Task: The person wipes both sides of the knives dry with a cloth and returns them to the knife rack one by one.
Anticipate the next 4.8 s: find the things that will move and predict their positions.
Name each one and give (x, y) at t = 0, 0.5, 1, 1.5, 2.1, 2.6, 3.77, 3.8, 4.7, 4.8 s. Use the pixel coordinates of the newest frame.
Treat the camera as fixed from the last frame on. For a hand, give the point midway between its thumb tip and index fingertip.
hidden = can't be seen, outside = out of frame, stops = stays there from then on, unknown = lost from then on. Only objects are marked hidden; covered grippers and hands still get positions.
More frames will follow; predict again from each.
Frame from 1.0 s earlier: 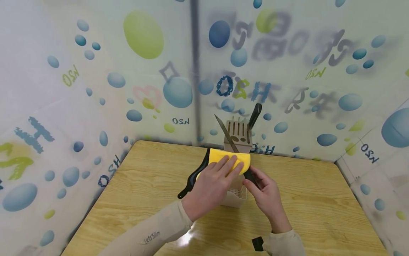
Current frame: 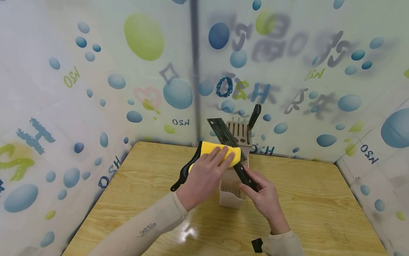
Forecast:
black-handled cleaver with striped blade: (233, 151) (233, 151) (233, 150) (230, 153) (227, 156) (225, 159) stops
yellow cloth with black trim: (214, 156) (211, 154) (209, 154) (205, 153) (203, 153) (201, 150) (197, 143) (197, 143) (195, 139) (198, 139)
left hand: (224, 160) (220, 158) (219, 156) (215, 154) (215, 154) (213, 149) (207, 137) stops
right hand: (238, 175) (238, 177) (239, 177) (238, 178) (236, 180) stops

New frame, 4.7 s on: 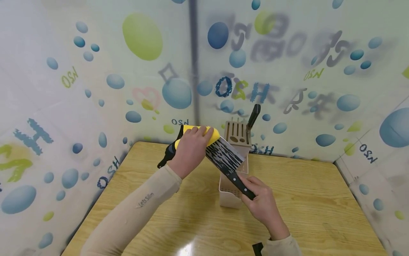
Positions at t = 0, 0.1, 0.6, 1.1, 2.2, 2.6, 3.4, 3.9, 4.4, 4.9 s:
black-handled cleaver with striped blade: (226, 159) (226, 159) (225, 159) (225, 159) (227, 158) (228, 157) (233, 152) (235, 151) (233, 153) (232, 154)
yellow cloth with black trim: (194, 139) (197, 140) (204, 146) (210, 151) (220, 158) (221, 161) (222, 169) (224, 171) (224, 171) (223, 167)
left hand: (205, 135) (208, 137) (216, 145) (221, 150) (233, 163) (234, 165) (234, 172) (236, 178) (237, 179) (235, 172)
right hand: (236, 184) (236, 184) (236, 184) (236, 184) (238, 182) (240, 182) stops

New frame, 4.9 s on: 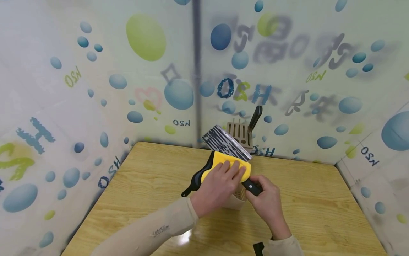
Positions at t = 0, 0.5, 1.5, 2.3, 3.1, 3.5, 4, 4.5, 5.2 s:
black-handled cleaver with striped blade: (233, 155) (232, 156) (230, 159) (229, 160) stops
yellow cloth with black trim: (225, 168) (224, 165) (220, 160) (211, 154) (206, 151) (203, 148) (198, 143) (195, 140) (202, 143)
left hand: (236, 173) (235, 170) (229, 162) (218, 152) (213, 147) (211, 144) (205, 139) (201, 136) (209, 142)

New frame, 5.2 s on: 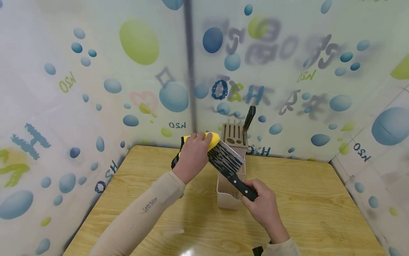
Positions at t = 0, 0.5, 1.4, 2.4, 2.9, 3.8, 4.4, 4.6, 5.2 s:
black-handled cleaver with striped blade: (226, 162) (227, 162) (230, 161) (229, 159) (233, 156) (237, 154) (238, 154) (237, 155) (236, 158)
yellow cloth with black trim: (197, 144) (207, 149) (224, 162) (223, 165) (225, 167) (229, 167) (229, 165) (229, 164) (229, 161)
left hand: (204, 142) (213, 147) (234, 165) (231, 168) (233, 169) (238, 174) (237, 174) (236, 173) (235, 169)
right hand: (240, 190) (241, 190) (243, 189) (241, 187) (245, 185) stops

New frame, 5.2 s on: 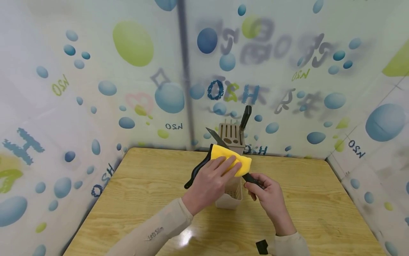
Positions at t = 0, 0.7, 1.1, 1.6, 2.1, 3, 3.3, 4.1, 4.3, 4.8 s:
yellow cloth with black trim: (226, 161) (218, 151) (216, 146) (214, 140) (209, 135) (212, 145) (213, 148) (221, 157) (222, 159) (228, 163)
left hand: (232, 168) (223, 155) (220, 149) (217, 142) (211, 136) (218, 148) (219, 152) (228, 164) (229, 167) (234, 173)

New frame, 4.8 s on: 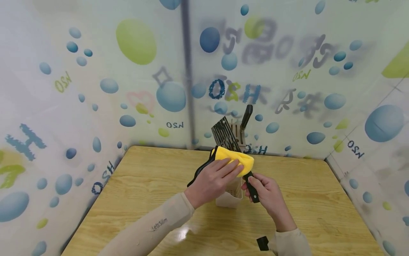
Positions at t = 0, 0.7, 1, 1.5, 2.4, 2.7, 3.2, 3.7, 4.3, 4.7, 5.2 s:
black-handled cleaver with striped blade: (234, 155) (236, 154) (235, 155) (239, 152) (248, 146) (249, 143) (249, 140) (250, 135) (247, 136) (246, 131) (244, 127)
yellow cloth with black trim: (229, 161) (216, 153) (210, 152) (194, 154) (187, 167) (186, 171) (186, 174) (180, 176) stops
left hand: (235, 171) (220, 158) (212, 155) (195, 155) (186, 166) (186, 168) (188, 168) (207, 165) (220, 169) stops
right hand: (242, 178) (246, 179) (247, 179) (250, 177) (260, 166) (262, 163) (264, 158) (263, 151) (263, 146) (263, 139) (259, 127)

